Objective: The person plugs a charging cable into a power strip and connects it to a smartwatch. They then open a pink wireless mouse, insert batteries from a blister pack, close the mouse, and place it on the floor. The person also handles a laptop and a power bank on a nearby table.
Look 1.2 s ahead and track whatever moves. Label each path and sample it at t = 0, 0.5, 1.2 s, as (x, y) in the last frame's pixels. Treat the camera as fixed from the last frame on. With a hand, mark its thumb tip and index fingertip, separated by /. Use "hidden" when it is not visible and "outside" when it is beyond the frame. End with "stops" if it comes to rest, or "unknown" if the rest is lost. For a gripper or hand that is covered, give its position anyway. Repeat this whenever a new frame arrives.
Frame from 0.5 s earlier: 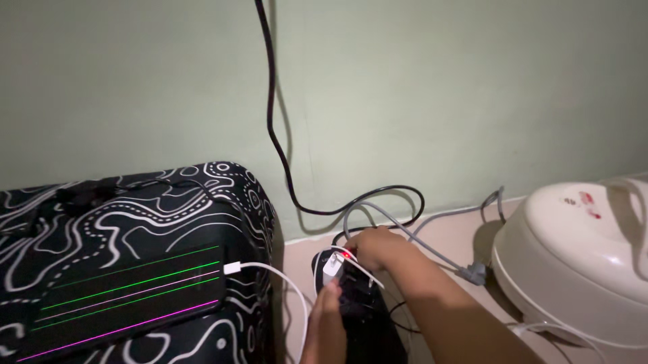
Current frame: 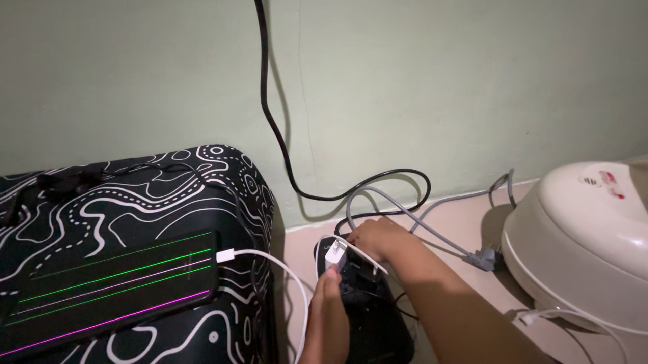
left hand: (327, 274)/(336, 267) (324, 269)/(330, 259) (327, 257)/(331, 243)
right hand: (356, 254)/(348, 246) (351, 237)/(355, 240) (395, 242)/(368, 229)

